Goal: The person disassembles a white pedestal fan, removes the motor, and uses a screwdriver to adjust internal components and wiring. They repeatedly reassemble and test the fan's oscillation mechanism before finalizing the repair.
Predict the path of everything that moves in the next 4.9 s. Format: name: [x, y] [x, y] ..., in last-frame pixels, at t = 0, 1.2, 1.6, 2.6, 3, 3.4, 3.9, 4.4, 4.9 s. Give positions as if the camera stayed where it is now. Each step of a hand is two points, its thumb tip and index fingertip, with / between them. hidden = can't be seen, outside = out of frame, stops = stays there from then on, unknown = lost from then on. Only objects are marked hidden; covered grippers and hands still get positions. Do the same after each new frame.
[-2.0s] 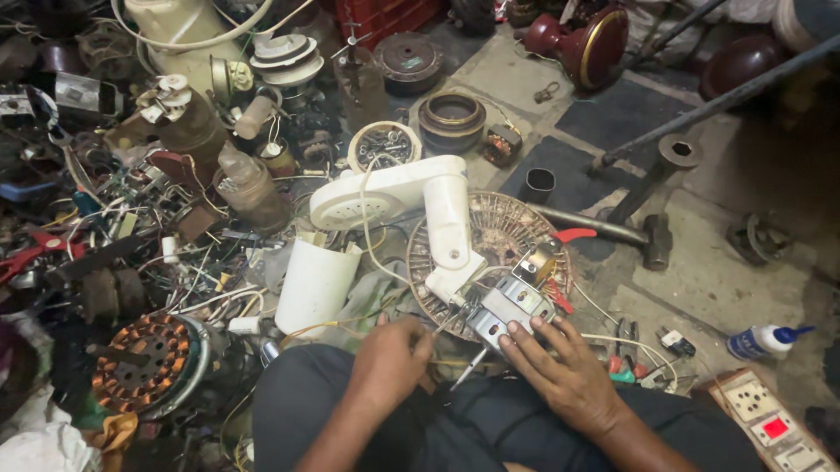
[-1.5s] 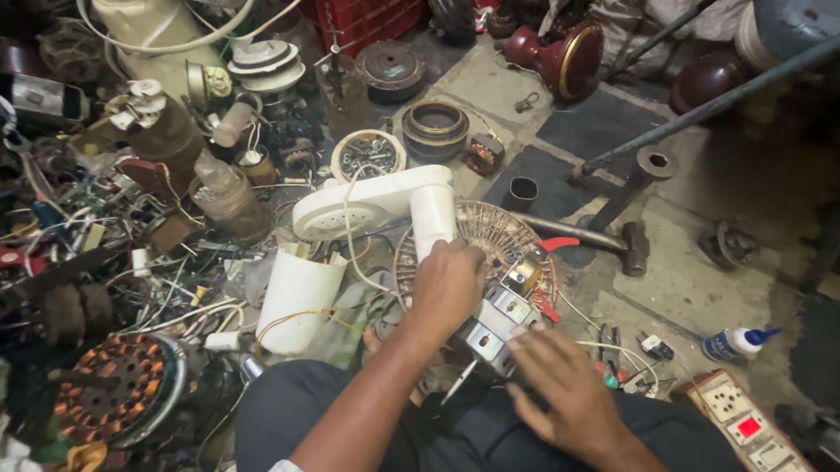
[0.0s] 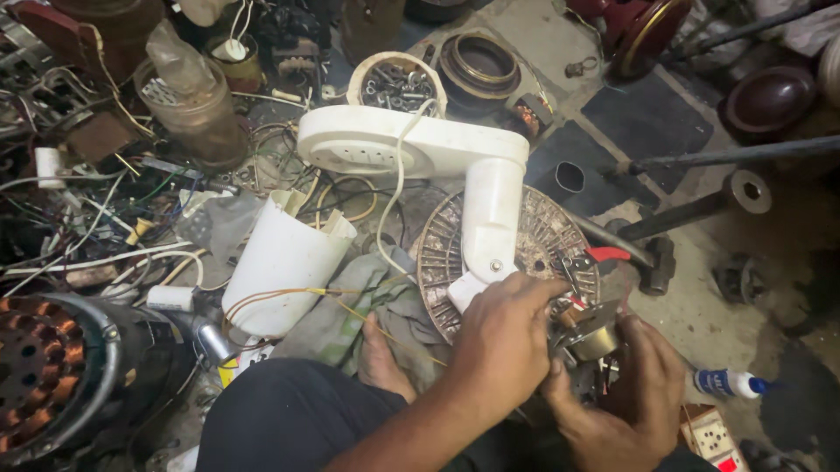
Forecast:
white plastic fan stand: [488, 184] [488, 184] [488, 184] [488, 184] [488, 184] [487, 214] [786, 150] [765, 230] [801, 234]
grey metal fan motor: [577, 361] hidden [582, 362] [578, 394] [564, 385] [551, 393] [581, 380] [674, 451] [656, 435]
right hand: [557, 353]/[634, 321] [615, 400]/[652, 354] [568, 426]/[624, 377] [539, 418]/[615, 357] [562, 382]/[592, 344] [569, 397]/[584, 359] [600, 414]/[609, 361] [620, 423]/[645, 387] [617, 324]/[604, 307]

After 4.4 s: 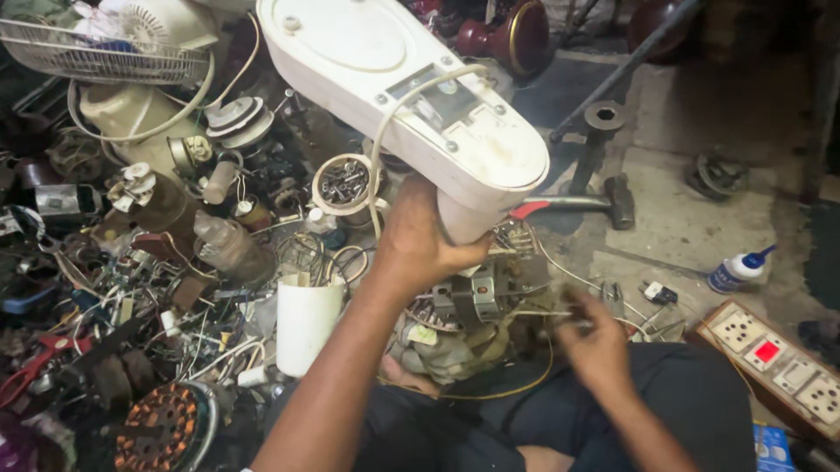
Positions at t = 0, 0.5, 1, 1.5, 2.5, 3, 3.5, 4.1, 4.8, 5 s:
white plastic fan stand: [453, 144] [485, 132] [493, 139] [426, 139] [291, 201] [304, 203] [332, 200] [349, 203] [354, 212] [354, 212]
grey metal fan motor: [483, 294] [481, 293] [481, 294] [461, 292] [444, 271] [437, 275] [454, 285] [437, 311] [449, 298] [451, 300]
left hand: [488, 237]/[454, 166] [515, 225]/[465, 146] [516, 224]/[482, 161] [456, 219]/[419, 157] [328, 221]/[335, 208] [331, 206]/[329, 204] [365, 205]/[348, 207] [385, 217]/[329, 208] [432, 237]/[442, 236] [436, 237]/[439, 235]
right hand: [556, 316]/[569, 281] [517, 244]/[510, 237] [493, 235]/[491, 216] [501, 244]/[494, 250] [523, 250]/[515, 239] [476, 233]/[476, 235] [479, 250]/[477, 240] [463, 269]/[460, 263] [470, 246]/[468, 243] [463, 248]/[461, 243]

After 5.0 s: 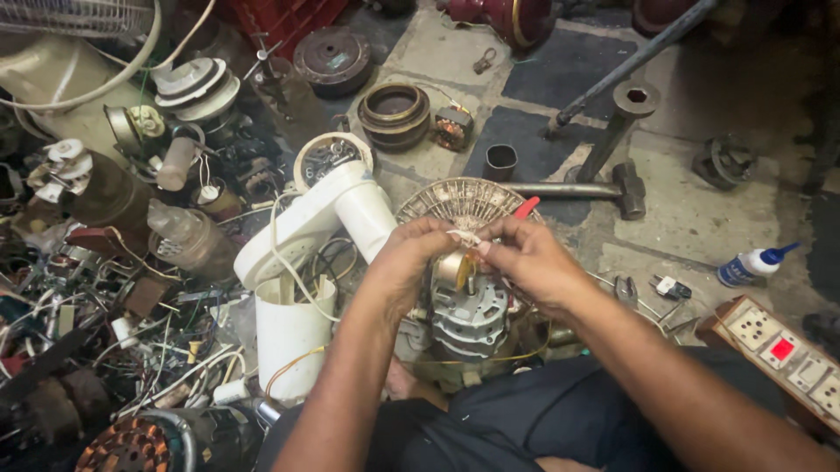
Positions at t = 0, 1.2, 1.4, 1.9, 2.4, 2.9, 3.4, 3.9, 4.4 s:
white plastic fan stand: [357, 206] [343, 215] [346, 211] [338, 216] [361, 186] [371, 156] [430, 121] [488, 133] [470, 123]
grey metal fan motor: [469, 308] [454, 310] [454, 310] [471, 303] [493, 305] [505, 296] [461, 328] [502, 334] [489, 306]
left hand: [453, 237]/[455, 234] [369, 251]/[375, 241] [368, 256]/[364, 260] [397, 251]/[380, 253] [426, 245]/[387, 242] [436, 235]/[384, 209] [459, 250]/[412, 173] [488, 256]/[443, 175] [474, 246]/[426, 168]
right hand: [483, 250]/[478, 243] [469, 256]/[487, 213] [486, 294]/[523, 238] [482, 312]/[519, 262] [525, 286]/[527, 284] [540, 279]/[537, 284] [539, 293]/[539, 274] [520, 262]/[520, 239] [506, 252]/[493, 239]

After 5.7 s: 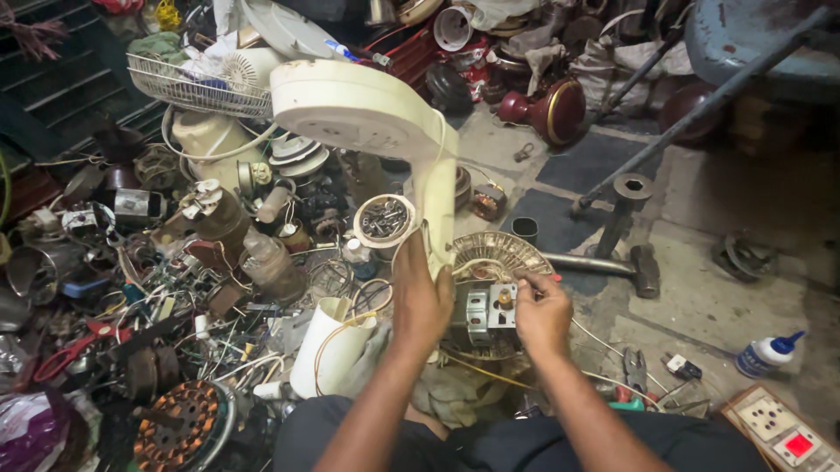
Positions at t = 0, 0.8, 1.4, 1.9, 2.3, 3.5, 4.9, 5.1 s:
white plastic fan stand: [420, 151] [401, 152] [445, 152] [435, 150] [429, 153] [443, 147] [487, 179] [498, 174]
grey metal fan motor: [486, 312] [496, 305] [496, 315] [502, 309] [503, 306] [507, 318] [493, 307] [495, 311]
left hand: [449, 268]/[418, 225] [478, 299]/[466, 274] [469, 306]/[471, 291] [483, 302]/[485, 288] [493, 294]/[491, 282] [512, 308]/[526, 288] [503, 311]/[513, 292] [503, 299]/[514, 282]
right hand: [522, 282]/[520, 274] [528, 285]/[524, 275] [531, 287]/[528, 277] [530, 283]/[523, 274] [530, 286]/[522, 277] [539, 288]/[533, 278] [526, 205]/[507, 200] [537, 216]/[525, 205]

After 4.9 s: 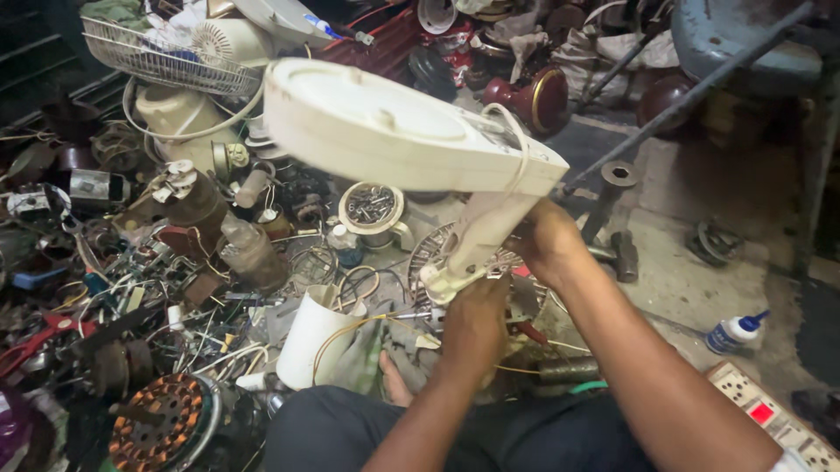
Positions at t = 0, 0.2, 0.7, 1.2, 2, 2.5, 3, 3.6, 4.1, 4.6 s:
white plastic fan stand: [479, 170] [490, 165] [475, 143] [471, 124] [491, 167] [490, 172] [483, 180] [490, 168] [500, 191] [509, 193]
grey metal fan motor: [486, 299] [487, 303] [487, 305] [482, 298] [490, 305] [489, 309] [490, 312] [488, 313] [482, 315] [481, 317]
left hand: [496, 303]/[505, 284] [495, 291]/[507, 274] [497, 297]/[511, 271] [501, 299]/[509, 273] [496, 309]/[501, 280] [495, 305]/[496, 279] [499, 316]/[502, 285] [509, 314]/[503, 296] [512, 319]/[505, 304] [511, 322]/[505, 308]
right hand: [518, 197]/[498, 191] [529, 208]/[516, 197] [530, 193]/[527, 181] [519, 74]/[514, 68] [559, 131]/[556, 123] [554, 138]/[551, 132] [551, 122]/[546, 116] [597, 117]/[602, 106] [530, 291]/[526, 291] [522, 294]/[519, 300]

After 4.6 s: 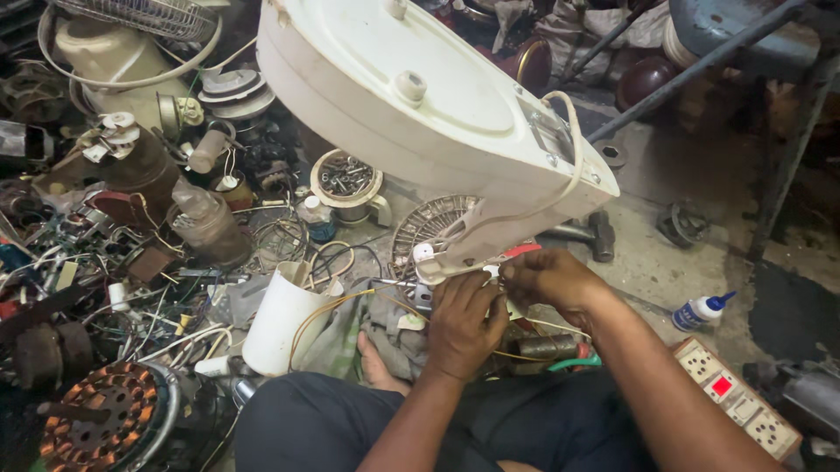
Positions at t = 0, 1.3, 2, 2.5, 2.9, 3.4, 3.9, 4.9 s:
white plastic fan stand: [505, 164] [518, 140] [474, 147] [474, 139] [457, 134] [447, 129] [437, 125] [488, 131]
grey metal fan motor: [470, 295] [472, 290] [480, 283] [484, 273] [471, 271] [455, 240] [467, 280] [458, 282]
long screwdriver with green handle and yellow shaft: hidden hidden hidden hidden hidden hidden outside [625, 124]
left hand: [501, 300]/[496, 286] [494, 295]/[478, 266] [495, 289]/[491, 258] [490, 274]/[486, 249] [474, 274]/[471, 251] [451, 258]/[443, 244] [473, 279]/[464, 256] [489, 283]/[474, 251]
right hand: [508, 270]/[503, 276] [491, 273]/[500, 258] [691, 330]/[696, 332] [729, 398]/[731, 390] [679, 407]/[679, 396] [630, 401]/[631, 393] [796, 310]/[793, 293] [528, 210]/[532, 184]

